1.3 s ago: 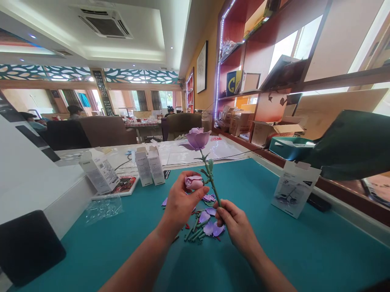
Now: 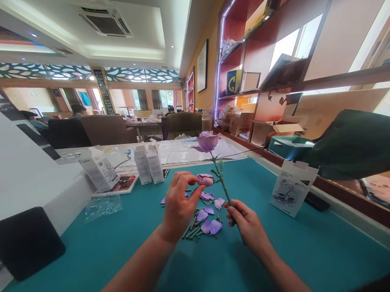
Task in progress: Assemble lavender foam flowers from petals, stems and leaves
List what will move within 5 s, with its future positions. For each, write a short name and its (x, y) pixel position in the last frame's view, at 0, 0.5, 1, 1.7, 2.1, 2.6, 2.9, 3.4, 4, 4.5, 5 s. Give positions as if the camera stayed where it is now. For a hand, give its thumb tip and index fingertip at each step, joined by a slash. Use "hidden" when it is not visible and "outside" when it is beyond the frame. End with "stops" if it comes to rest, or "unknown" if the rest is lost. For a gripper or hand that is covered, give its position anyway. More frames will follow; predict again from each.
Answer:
lavender flower with bud and green stem: (218, 172) (219, 171) (215, 174) (215, 175) (214, 176) (233, 165) (322, 146) (366, 159) (299, 187) (282, 185) (280, 188)
white flower kit box: (292, 189) (292, 189) (292, 189) (292, 189) (292, 189) (292, 189) (292, 189) (291, 185) (234, 184) (194, 195) (179, 208)
left hand: (201, 185)/(200, 185) (203, 185)/(203, 186) (198, 175)/(201, 175) (201, 173)/(203, 177) (201, 172)/(202, 178) (202, 166)/(206, 169) (268, 176)/(267, 172) (289, 168)/(288, 170) (235, 159)/(232, 161) (185, 169)/(184, 171) (165, 183)/(166, 186)
right hand: (228, 204)/(223, 208) (226, 206)/(222, 209) (224, 209)/(219, 212) (224, 210)/(219, 213) (224, 211)/(219, 213) (245, 202)/(238, 204) (328, 193)/(315, 193) (373, 200)/(364, 201) (321, 211)/(319, 214) (305, 207)/(303, 208) (276, 197)/(279, 196)

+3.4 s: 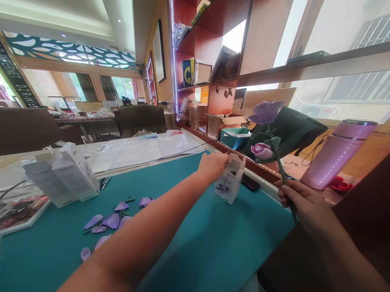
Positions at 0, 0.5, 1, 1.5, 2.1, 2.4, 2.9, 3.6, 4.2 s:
lavender flower with bud and green stem: (275, 149) (238, 178) (227, 177) (222, 183) (219, 187) stops
white flower kit box: (229, 178) (165, 193) (90, 229) (62, 257) (122, 223) (149, 220) (156, 215) (144, 207) (132, 204)
left hand: (225, 163)/(226, 165) (161, 164)/(163, 166) (66, 196)/(76, 195) (24, 226)/(37, 226) (44, 233)/(57, 232) (53, 229)/(73, 219) (94, 216)/(117, 210) (97, 216)/(116, 208) (98, 214)/(116, 212)
right hand: (278, 186)/(275, 186) (253, 197)/(252, 200) (243, 195)/(242, 196) (218, 192)/(222, 190) (137, 247)/(152, 217) (157, 234)/(164, 210) (166, 218)/(168, 199) (152, 202)/(153, 184) (138, 193)/(138, 178)

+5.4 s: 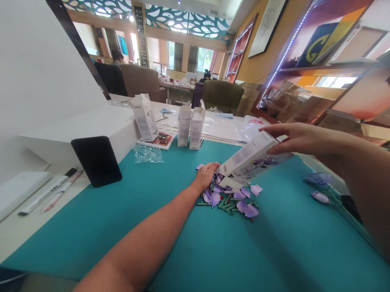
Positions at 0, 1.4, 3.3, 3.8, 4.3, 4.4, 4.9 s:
white flower kit box: (253, 161) (271, 158) hidden (169, 133) (181, 131) stops
left hand: (217, 162)/(222, 167) (218, 165)/(222, 169) (228, 164)/(225, 157) (171, 138)/(163, 132) (180, 144)/(173, 134) (179, 143)/(174, 133) (173, 138)/(165, 128)
right hand: (268, 149)/(257, 136) (296, 150)/(283, 131) unknown

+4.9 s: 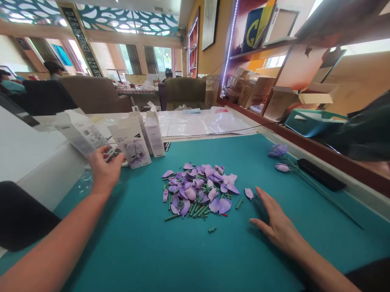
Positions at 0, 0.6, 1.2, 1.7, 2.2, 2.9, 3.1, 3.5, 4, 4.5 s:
pile of lavender petals and green parts: (200, 190) (196, 189) (188, 191) (185, 192) stops
small green connector piece: hidden hidden hidden hidden (148, 205) (153, 203) (164, 204) (170, 205) (168, 201) (168, 201)
left hand: (124, 156)/(110, 147) (228, 238)/(231, 213) (200, 227)/(207, 213) (159, 194)/(164, 194) (150, 212)/(153, 208) (146, 210)/(155, 208) (158, 211)/(164, 210) (169, 210)/(171, 214) (167, 204)/(170, 208) (167, 204)/(168, 208)
right hand: (252, 214)/(256, 189) (222, 172)/(219, 167) (202, 176)/(202, 169) (204, 164)/(200, 163) (198, 174)/(195, 173) (185, 190)/(179, 190) (175, 204)/(169, 196) (181, 194)/(178, 196) (196, 194)/(192, 198) (215, 203)/(211, 207)

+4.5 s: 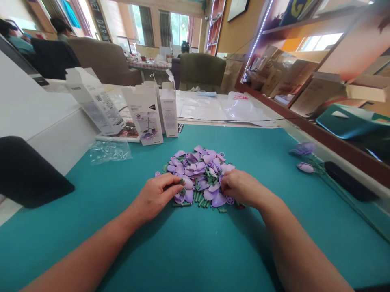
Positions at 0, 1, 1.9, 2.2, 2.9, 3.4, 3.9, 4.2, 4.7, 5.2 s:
small green connector piece: (182, 182) (192, 186) (192, 189) (192, 189) (193, 186) (191, 187) (191, 185) (188, 181) stops
short green stem segment: hidden hidden hidden hidden hidden hidden (223, 170) (202, 172) (199, 173) (197, 174)
left hand: (182, 186)/(182, 190) (192, 189)/(196, 191) (192, 193)/(197, 194) (193, 192)/(195, 198) (191, 189)/(195, 192) (191, 191)/(194, 193) (190, 188)/(196, 185) (187, 186)/(193, 189) (188, 184)/(194, 184) (185, 180)/(190, 187)
right hand: (229, 191)/(223, 195) (195, 184)/(195, 182) (195, 186)/(194, 189) (194, 187)/(194, 191) (241, 194)/(238, 194) (238, 194)/(232, 190) (221, 176)/(215, 170) (202, 170)/(201, 163) (202, 171)/(209, 168) (201, 173)/(207, 170)

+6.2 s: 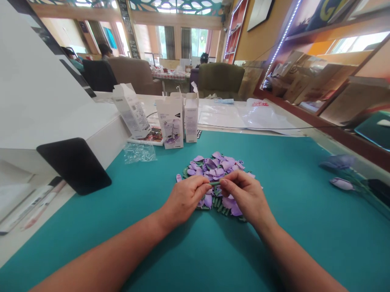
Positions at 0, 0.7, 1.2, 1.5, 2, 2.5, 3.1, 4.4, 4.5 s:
short green stem segment: (215, 183) (212, 174) (213, 178) (216, 181) (210, 180) (212, 184) (211, 185) stops
small red connector pin: (262, 218) (262, 218) (258, 215) (247, 195) (224, 172) (215, 183) (214, 185) stops
left hand: (210, 185)/(211, 193) (205, 181)/(209, 180) (208, 185)/(210, 185) (209, 187)/(212, 188) (209, 185)/(213, 186) (212, 186)/(218, 189) (211, 186)/(211, 196) stops
right hand: (219, 179)/(223, 186) (259, 201)/(257, 206) (267, 216)/(259, 219) (255, 202)/(250, 204) (226, 175)/(223, 172) (214, 180)/(216, 185) (213, 183)/(215, 186) (211, 183)/(211, 186) (211, 183)/(211, 186)

